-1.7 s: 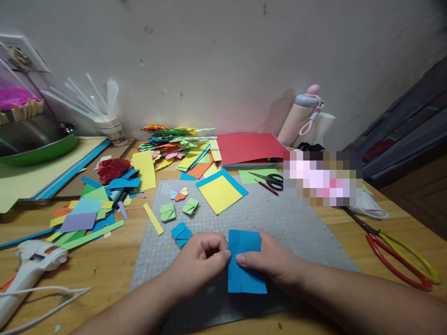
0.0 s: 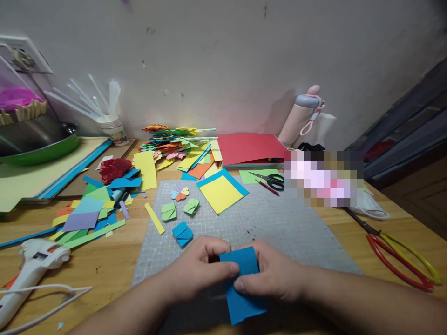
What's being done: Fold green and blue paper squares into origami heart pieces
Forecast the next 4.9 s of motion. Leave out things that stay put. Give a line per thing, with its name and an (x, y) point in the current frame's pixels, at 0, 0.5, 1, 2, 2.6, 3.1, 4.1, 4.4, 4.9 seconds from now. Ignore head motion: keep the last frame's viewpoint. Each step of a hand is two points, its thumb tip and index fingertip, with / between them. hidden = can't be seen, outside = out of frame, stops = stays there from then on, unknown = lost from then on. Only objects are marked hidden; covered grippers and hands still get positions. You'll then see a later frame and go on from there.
blue folded paper sheet: (244, 284) (245, 288) (255, 266) (235, 256) (250, 269) (231, 256) (235, 241) (238, 246) (226, 225)
left hand: (240, 270)/(216, 276) (236, 268)/(203, 269) (232, 253)/(235, 239) (227, 247)/(228, 253) (216, 247)/(214, 251) (234, 255)/(231, 261) (224, 239)/(222, 243) (229, 239)/(221, 245) (220, 228)/(212, 223)
right hand: (238, 290)/(248, 283) (238, 295)/(253, 285) (249, 268)/(235, 257) (242, 251)/(246, 257) (258, 252)/(269, 266) (243, 254)/(240, 257) (242, 237)/(241, 240) (239, 231)/(236, 226) (241, 246)/(233, 250)

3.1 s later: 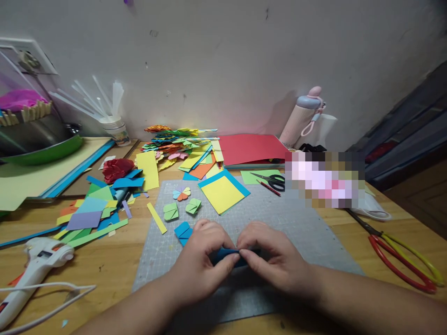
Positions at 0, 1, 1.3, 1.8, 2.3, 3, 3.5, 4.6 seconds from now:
blue folded paper sheet: (234, 256) (237, 240) (241, 246) (228, 224) (231, 235) stops
left hand: (236, 254)/(234, 260) (227, 238)/(225, 243) (232, 238)/(224, 244) (222, 227)/(215, 222) (226, 255)/(232, 260) (226, 265)/(237, 250) (230, 277)/(237, 248) (232, 281)/(237, 249)
right hand: (246, 254)/(243, 257) (245, 237)/(244, 239) (241, 230)/(238, 226) (244, 245)/(235, 249) (241, 254)/(241, 254) (240, 238)/(244, 241) (239, 237)/(245, 241) (242, 238)/(239, 233)

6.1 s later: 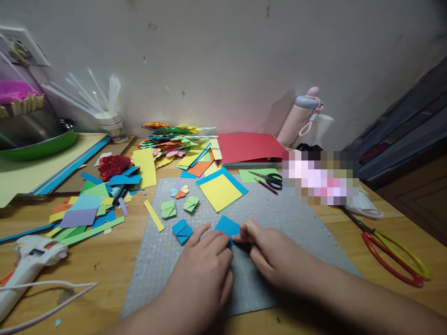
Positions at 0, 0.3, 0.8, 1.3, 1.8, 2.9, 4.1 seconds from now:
left hand: (228, 263)/(231, 268) (232, 265)/(233, 269) (227, 268)/(231, 273) (230, 268)/(233, 272) (217, 238)/(228, 240) (225, 249)/(228, 258) (221, 238)/(214, 240)
right hand: (256, 250)/(244, 244) (256, 249)/(245, 244) (254, 246)/(244, 242) (237, 247)/(235, 251) (241, 241)/(237, 247) (249, 250)/(230, 250) (248, 261)/(224, 253)

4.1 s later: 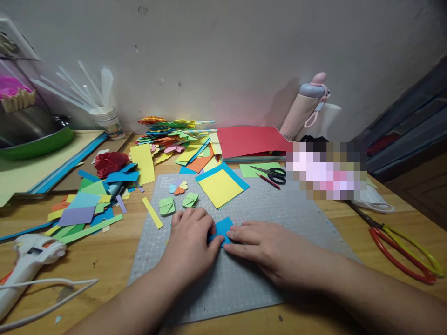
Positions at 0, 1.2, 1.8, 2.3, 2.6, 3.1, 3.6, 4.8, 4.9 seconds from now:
left hand: (220, 236)/(213, 237) (210, 252)/(218, 248) (208, 254)/(222, 241) (213, 245)/(220, 256) (218, 272)/(224, 265) (215, 272)/(228, 264) (217, 271)/(232, 255) (219, 270)/(237, 256) (219, 269)/(237, 256)
right hand: (247, 259)/(223, 252) (243, 264)/(224, 249) (238, 242)/(223, 231) (242, 240)/(241, 247) (239, 245)/(234, 245) (233, 236)/(237, 239) (234, 237)/(236, 238) (234, 237)/(235, 236) (235, 235)/(233, 230)

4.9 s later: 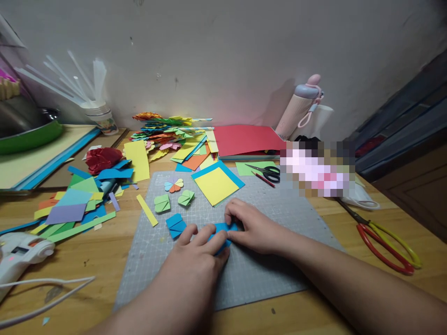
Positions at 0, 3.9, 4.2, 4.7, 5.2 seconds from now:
left hand: (214, 266)/(232, 253) (214, 242)/(212, 249) (205, 261)/(220, 246) (204, 285)/(224, 251) (202, 286)/(228, 253)
right hand: (230, 233)/(228, 227) (248, 260)/(226, 259) (246, 253)/(224, 247) stops

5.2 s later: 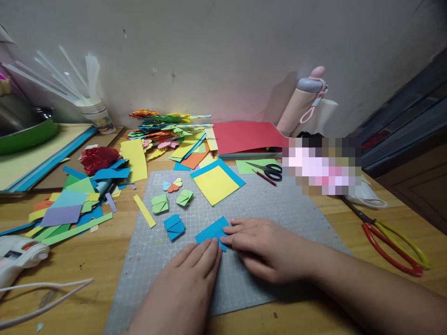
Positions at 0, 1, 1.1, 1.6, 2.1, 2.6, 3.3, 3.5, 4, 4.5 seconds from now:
left hand: (200, 291)/(228, 255) (201, 289)/(224, 253) (202, 290)/(224, 255) (207, 292)/(225, 255) (207, 286)/(227, 250) (217, 286)/(226, 260) (215, 277)/(226, 258) (213, 275)/(228, 264) (224, 276)/(232, 255) (228, 273)/(226, 262)

